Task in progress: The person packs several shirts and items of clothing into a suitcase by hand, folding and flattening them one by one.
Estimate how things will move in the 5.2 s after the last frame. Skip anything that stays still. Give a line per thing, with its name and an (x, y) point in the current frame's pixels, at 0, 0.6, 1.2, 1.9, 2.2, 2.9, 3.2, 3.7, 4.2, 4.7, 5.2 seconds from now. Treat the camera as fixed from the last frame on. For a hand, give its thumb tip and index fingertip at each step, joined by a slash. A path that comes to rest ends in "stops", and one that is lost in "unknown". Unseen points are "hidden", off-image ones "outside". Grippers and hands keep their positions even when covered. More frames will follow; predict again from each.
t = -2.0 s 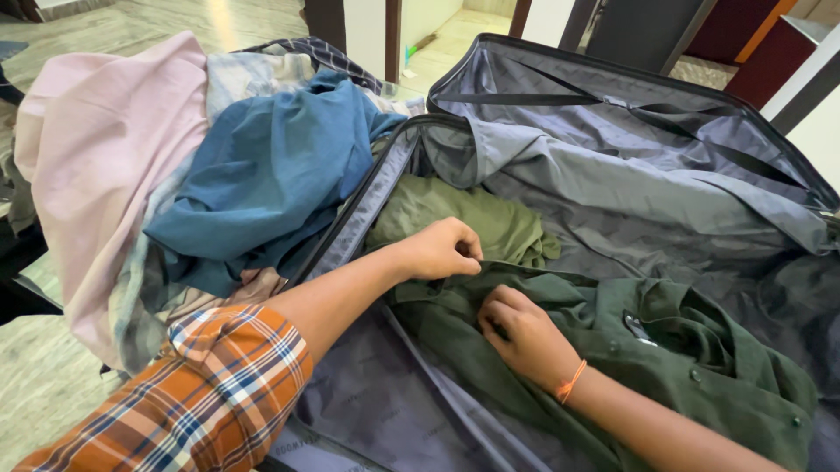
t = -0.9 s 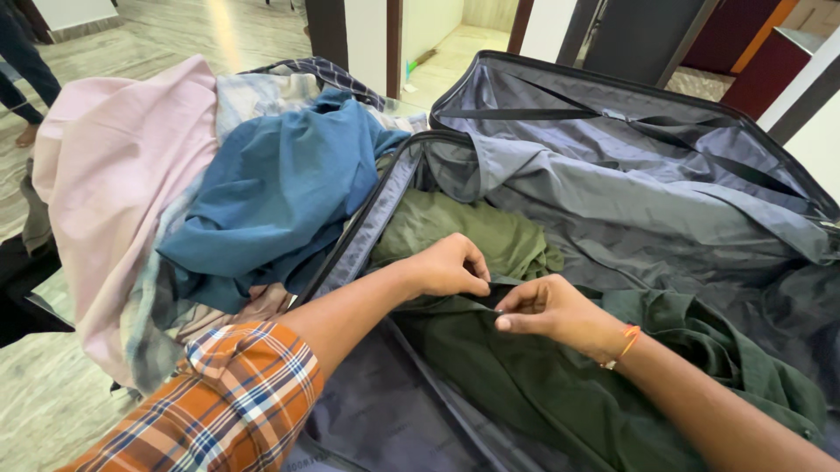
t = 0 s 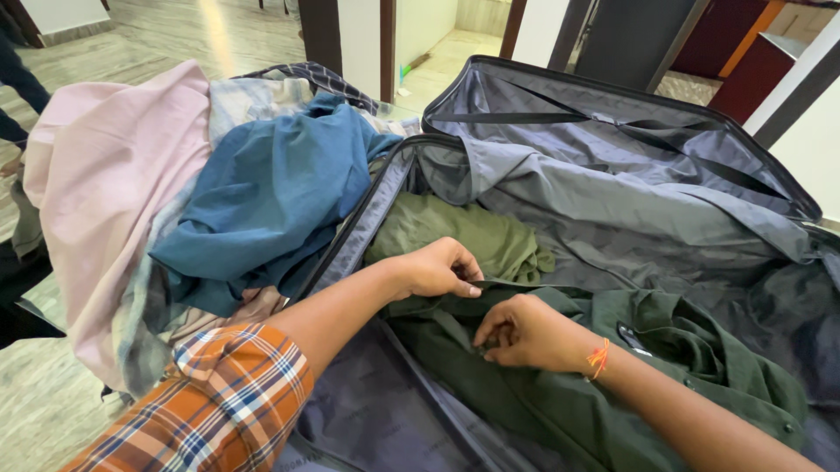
right hand: (492, 361)/(482, 348) (499, 304)/(497, 298) (498, 298)/(492, 291) (495, 299)/(501, 300) (495, 301)/(500, 302) (492, 299)/(503, 281) (498, 300)/(502, 294) (500, 301)/(501, 297) stops

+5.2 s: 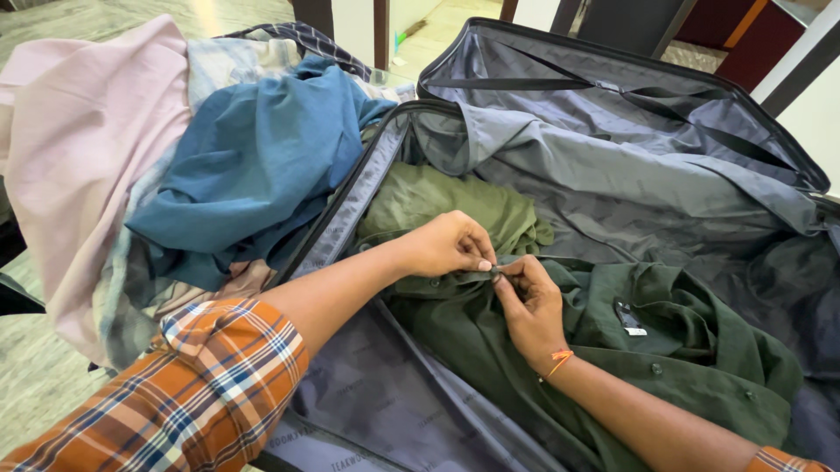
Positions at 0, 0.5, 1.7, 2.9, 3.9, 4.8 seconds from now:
dark green button-up shirt: (587, 350) (587, 350) (626, 358) (573, 337) stops
left hand: (489, 270)/(490, 266) (490, 266)/(487, 262) (381, 280)/(397, 260) (484, 257)/(480, 248) (501, 255)/(494, 250) (502, 252)/(504, 250)
right hand: (496, 278)/(500, 277) (494, 279)/(501, 278) (770, 360)/(776, 343) (503, 298)/(505, 287) (504, 279)/(505, 269) (508, 275)/(510, 267)

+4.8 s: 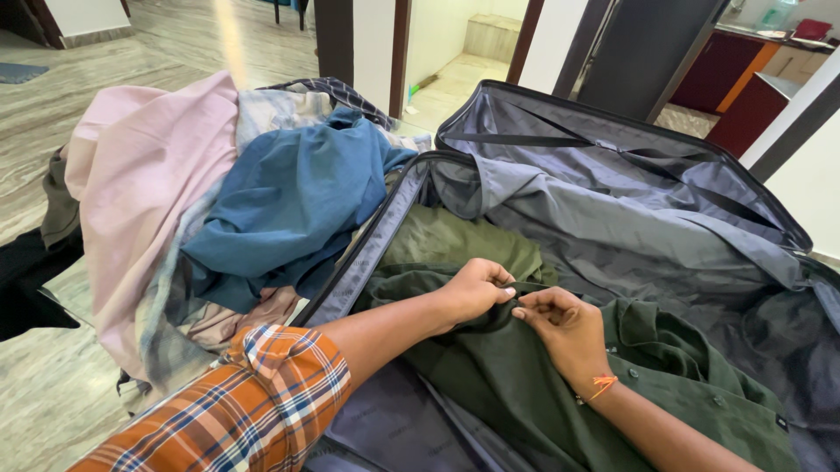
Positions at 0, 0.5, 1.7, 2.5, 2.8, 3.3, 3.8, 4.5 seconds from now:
dark green button-up shirt: (577, 374) (576, 375) (579, 374) (581, 387) stops
left hand: (514, 291)/(516, 289) (516, 298)/(517, 296) (515, 308)/(519, 302) (510, 313)/(517, 309) (508, 315)/(515, 309) (509, 321)/(514, 314) (515, 316)/(518, 314) (506, 338)/(514, 321)
right hand: (520, 313)/(522, 305) (519, 308)/(526, 303) (521, 316)/(525, 311) (519, 321)/(528, 319) (517, 325)/(527, 324) (521, 325)/(531, 327) (521, 334)/(531, 333) (523, 342)/(525, 332)

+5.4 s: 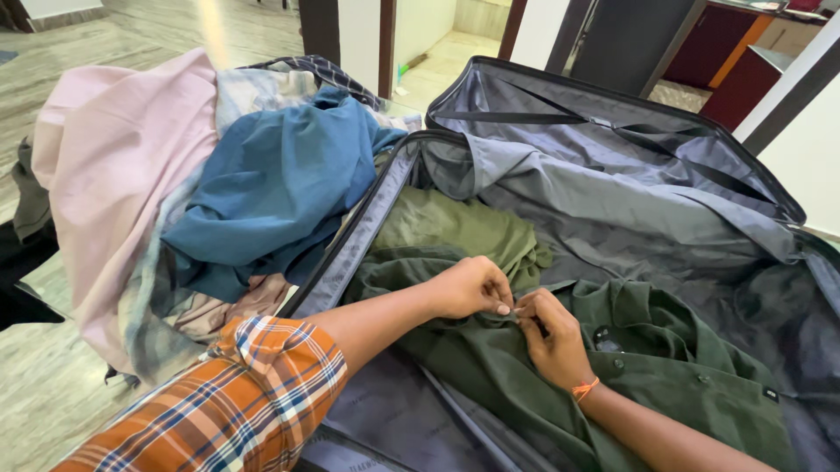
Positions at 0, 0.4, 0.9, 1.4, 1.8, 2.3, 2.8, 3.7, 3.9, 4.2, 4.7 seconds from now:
dark green button-up shirt: (577, 362) (577, 363) (565, 366) (604, 365) (583, 361) (566, 360) stops
left hand: (503, 313)/(504, 305) (508, 308)/(506, 304) (480, 331)/(502, 306) (417, 316)/(443, 297) (520, 297)/(501, 269) (506, 280)/(505, 278) (521, 291)/(514, 289) (517, 298)/(520, 293) stops
right hand: (522, 318)/(525, 316) (521, 318)/(524, 314) (517, 325)/(530, 294) (685, 360)/(699, 351) (584, 319)/(588, 312) (521, 337)/(520, 328) (532, 308)/(524, 300) (535, 310)/(534, 297) (538, 306)/(538, 296) (540, 305)/(541, 296) (534, 308)/(538, 278)

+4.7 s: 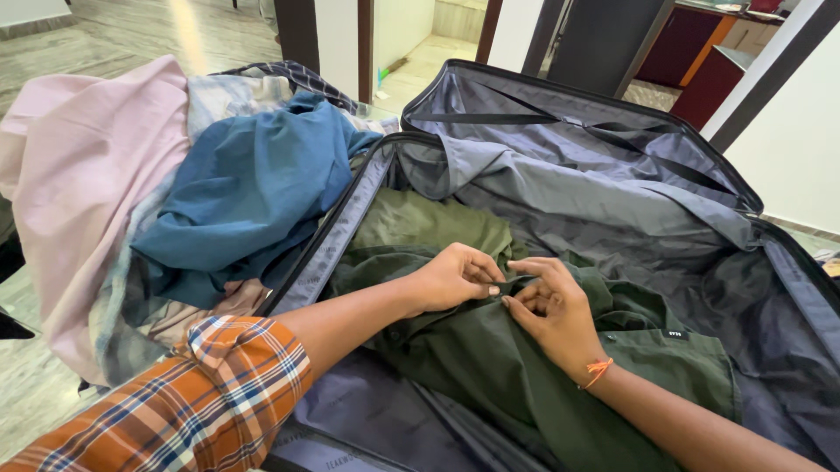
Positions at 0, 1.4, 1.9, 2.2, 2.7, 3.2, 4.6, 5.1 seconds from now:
left hand: (495, 293)/(501, 286) (490, 317)/(501, 311) (499, 296)/(501, 289) (499, 300)/(505, 294) (494, 318)/(491, 290) (459, 349)/(432, 315) (509, 296)/(513, 286) (519, 283)/(515, 278)
right hand: (508, 302)/(511, 273) (510, 315)/(504, 302) (515, 308)/(517, 299) (517, 307)/(519, 298) (511, 306)/(517, 287) (549, 343)/(568, 332) (527, 341)/(528, 326) (540, 341)/(542, 329)

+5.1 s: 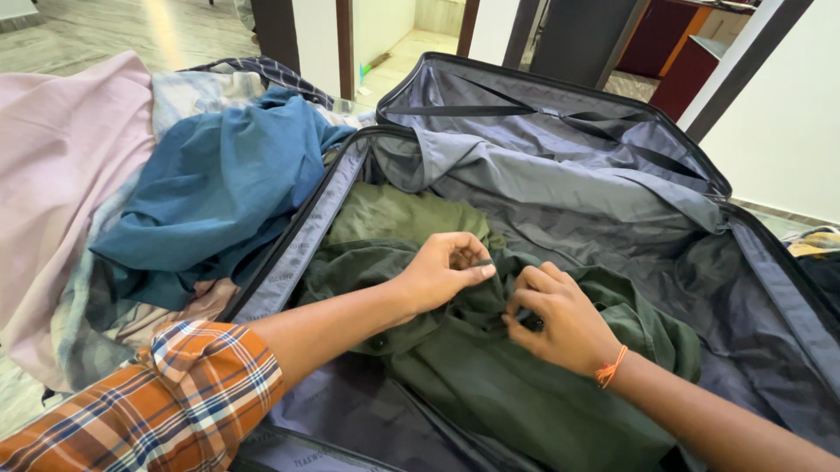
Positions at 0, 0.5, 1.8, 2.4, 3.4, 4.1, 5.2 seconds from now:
left hand: (492, 271)/(488, 267) (496, 279)/(508, 272) (482, 286)/(478, 278) (487, 295)/(485, 285) (488, 298)/(495, 292) (496, 308)/(496, 299) (501, 326)/(493, 298)
right hand: (512, 327)/(514, 316) (531, 299)/(546, 281) (488, 346)/(484, 336) (503, 303)/(498, 293) (502, 304)/(505, 292) (511, 300)/(519, 297) (512, 303)/(518, 283)

